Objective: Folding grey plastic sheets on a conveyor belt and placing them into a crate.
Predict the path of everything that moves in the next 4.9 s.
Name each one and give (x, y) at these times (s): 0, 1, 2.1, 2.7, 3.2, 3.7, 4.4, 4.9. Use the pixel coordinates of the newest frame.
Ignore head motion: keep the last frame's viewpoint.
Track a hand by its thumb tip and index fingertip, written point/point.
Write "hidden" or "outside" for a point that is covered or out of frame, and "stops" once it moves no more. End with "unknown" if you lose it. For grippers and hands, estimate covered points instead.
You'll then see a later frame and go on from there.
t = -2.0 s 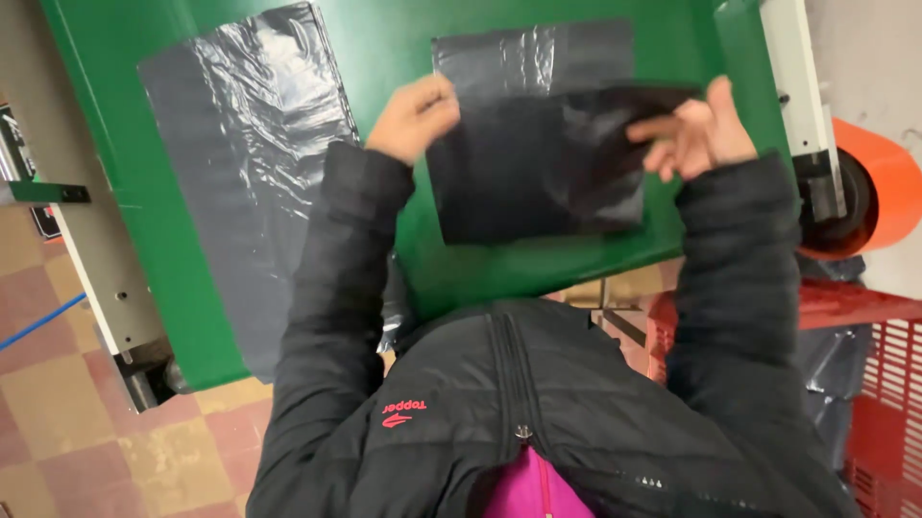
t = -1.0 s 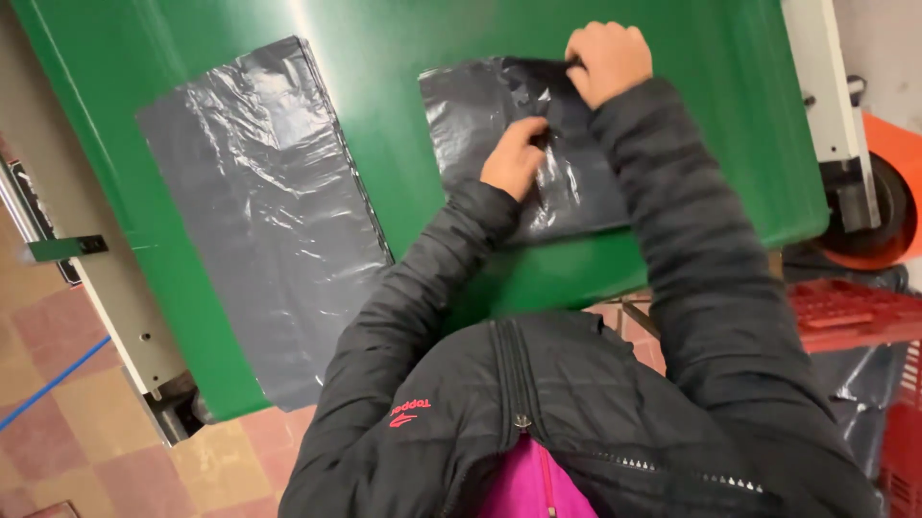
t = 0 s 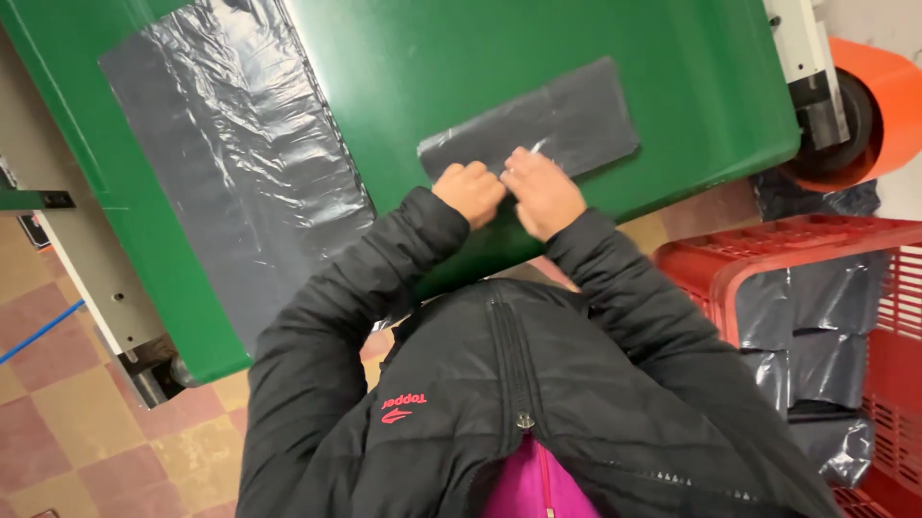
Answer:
grey plastic sheet: (530, 132) (366, 251) stops
grey plastic sheet: (238, 165) (238, 165) (249, 227) (288, 173) (279, 192) (251, 231) (275, 246) (302, 231)
left hand: (494, 198)/(490, 194) (425, 191)/(400, 159) (177, 383)/(164, 363) (103, 158)/(99, 153) (110, 169)/(76, 158) (105, 250)/(148, 227) (214, 327)/(217, 324) (207, 257)/(190, 253)
right hand: (519, 198)/(508, 173) (537, 198)/(559, 178) (286, 342)/(255, 321) (229, 130)/(230, 121) (231, 132)/(227, 109) (211, 270)/(193, 272) (242, 339)/(219, 335) (293, 268)/(292, 256)

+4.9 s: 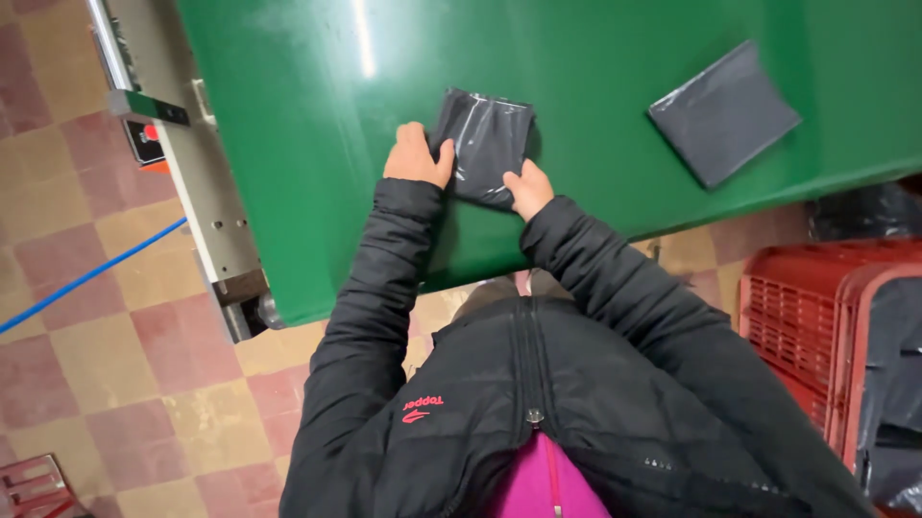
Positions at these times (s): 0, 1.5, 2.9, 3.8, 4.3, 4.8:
grey plastic sheet: (723, 114) outside hidden hidden hidden hidden
grey plastic sheet: (486, 147) (837, 206) hidden hidden hidden hidden
grey plastic sheet: hidden hidden outside (831, 4) (816, 52) (751, 26)
left hand: (450, 140)/(430, 133) (882, 224)/outside (686, 185)/(660, 197) (719, 219)/(722, 188) (730, 201)/(731, 193) outside
right hand: (508, 173)/(501, 163) (855, 226)/(900, 190) (854, 185)/(862, 167) (877, 130)/outside outside outside

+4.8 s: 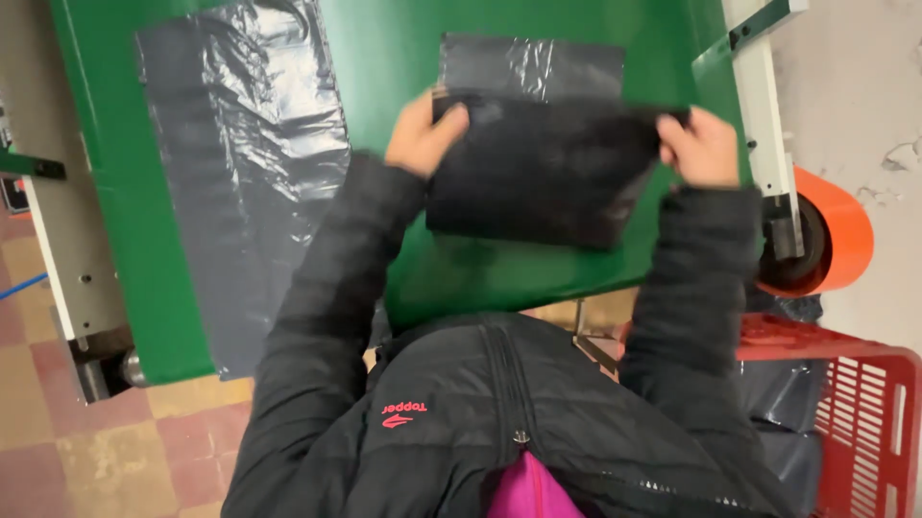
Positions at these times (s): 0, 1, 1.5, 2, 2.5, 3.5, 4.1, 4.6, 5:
grey plastic sheet: (536, 151) (518, 129) (530, 199) (539, 211) (580, 214) (518, 214) stops
grey plastic sheet: (245, 180) (245, 180) (245, 180) (245, 180) (245, 180) (245, 180) (308, 197) (337, 164) (326, 157)
left hand: (462, 114)/(468, 106) (542, 168)/(538, 126) (443, 190)/(431, 166) (480, 248)/(477, 245) (543, 197)/(531, 196) (271, 370)/(238, 326) (191, 300)/(194, 287) (195, 85)/(198, 86) (179, 73)/(161, 55)
right hand: (662, 121)/(660, 132) (579, 64)/(578, 56) (571, 233)/(572, 230) (529, 264)/(520, 239) (592, 243)/(583, 220) (340, 356)/(294, 333) (389, 277)/(381, 258) (340, 66)/(349, 65) (321, 71)/(322, 47)

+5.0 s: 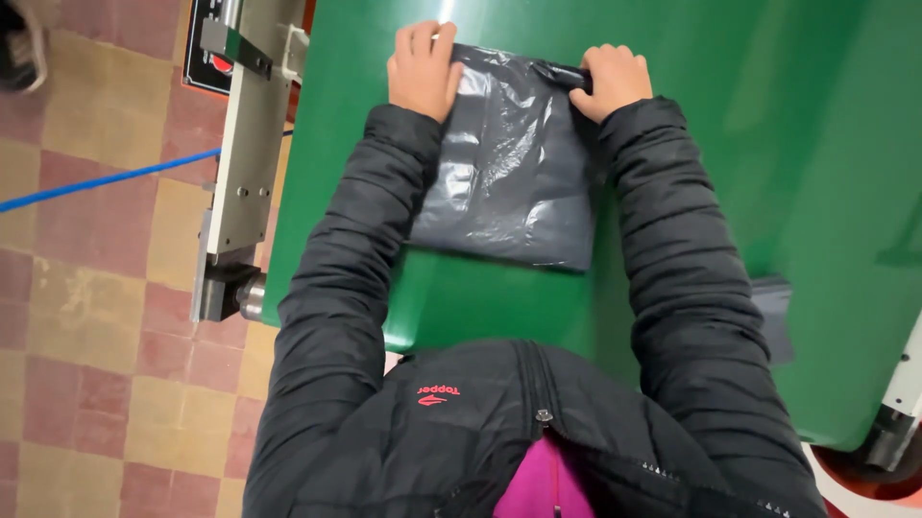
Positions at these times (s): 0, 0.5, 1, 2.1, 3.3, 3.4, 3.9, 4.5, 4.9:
grey plastic sheet: (771, 319) (771, 319) (771, 319) (771, 319) (820, 434) (860, 503) (776, 507) hidden hidden
grey plastic sheet: (507, 161) (496, 177) (486, 215) (568, 269) (715, 320) (746, 385) (768, 502) hidden hidden
left hand: (461, 57)/(455, 33) (372, 124)/(434, 125) (421, 269)/(419, 259) (554, 305)/(551, 295) (815, 425)/(856, 432) (873, 512)/outside (736, 450)/(714, 453) (715, 431)/(683, 440) (703, 440)/(684, 442)
right hand: (573, 91)/(589, 67) (562, 226)/(561, 223) (521, 281)/(514, 266) (590, 305)/(605, 296) (797, 409)/(854, 393) (815, 465)/(866, 462) outside outside (842, 462)/(871, 456)

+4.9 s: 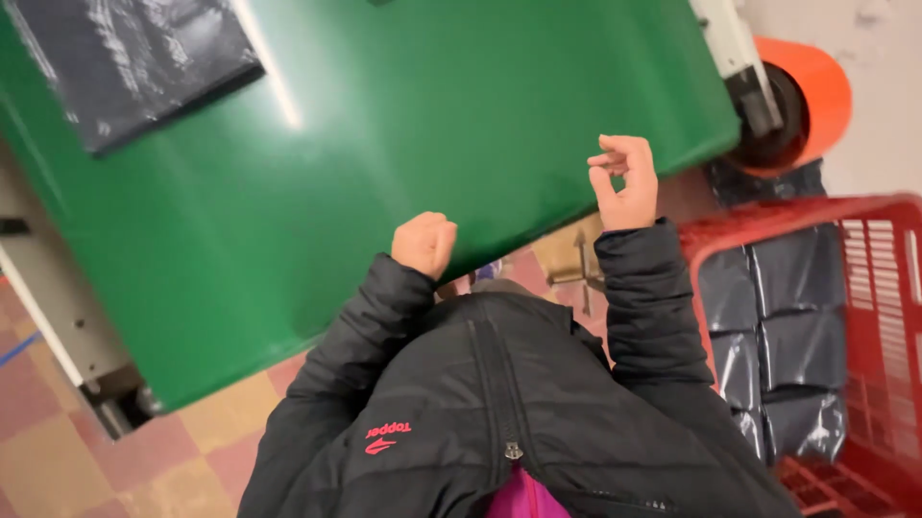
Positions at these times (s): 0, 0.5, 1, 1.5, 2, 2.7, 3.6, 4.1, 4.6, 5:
grey plastic sheet: hidden (453, 67) (399, 48) (385, 85) (393, 90) (407, 112) (432, 105) (466, 91) (476, 53) (481, 64)
left hand: (451, 228)/(443, 241) (452, 245)/(447, 195) (432, 214)/(430, 200) (312, 50)/(319, 52) (335, 62)/(319, 57) (341, 89)/(326, 71) (336, 99)/(407, 82) (401, 132)/(381, 109) (467, 152)/(466, 142) (456, 70)/(447, 76)
right hand: (598, 166)/(607, 139) (579, 122)/(619, 100) (574, 107)/(592, 85) outside/(511, 32) (463, 17)/outside (452, 30)/(458, 1) (501, 54)/(493, 49) (545, 106)/(537, 100) (470, 147)/(454, 120) (517, 101)/(512, 82)

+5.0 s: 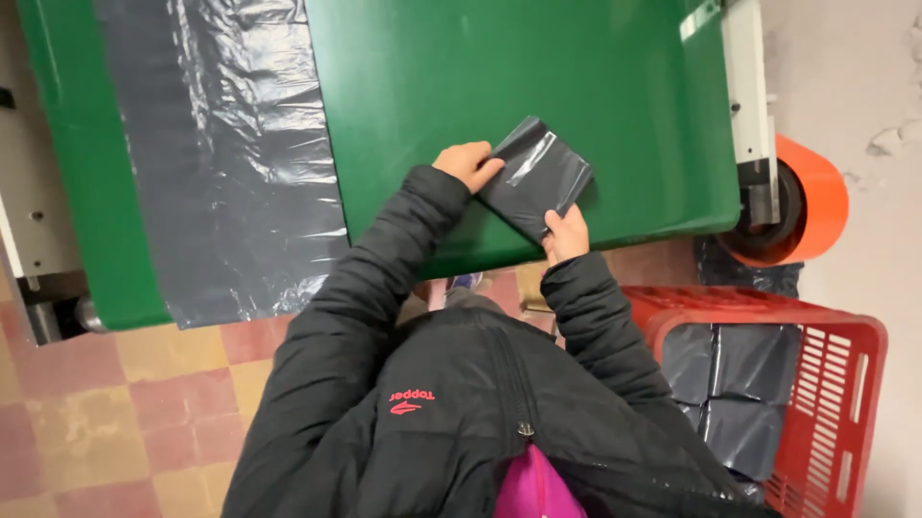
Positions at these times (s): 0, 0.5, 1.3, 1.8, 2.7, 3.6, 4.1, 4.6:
grey plastic sheet: (533, 178) (415, 171) stops
grey plastic sheet: (228, 151) (228, 151) (145, 143) (161, 90) (102, 89) (179, 158) (207, 159) (319, 154)
left hand: (502, 164)/(490, 163) (430, 256)/(412, 209) (195, 258)/(200, 239) (124, 30)/(123, 20) (75, 77)/(155, 71) (218, 176)/(224, 173) (217, 132)/(201, 129) (314, 148)/(301, 138)
right hand: (550, 208)/(550, 188) (443, 255)/(446, 217) (362, 236)/(356, 223) (251, 16)/(258, 10) (213, 99)/(203, 91) (250, 226)/(230, 217) (281, 202)/(288, 182) (376, 179)/(422, 161)

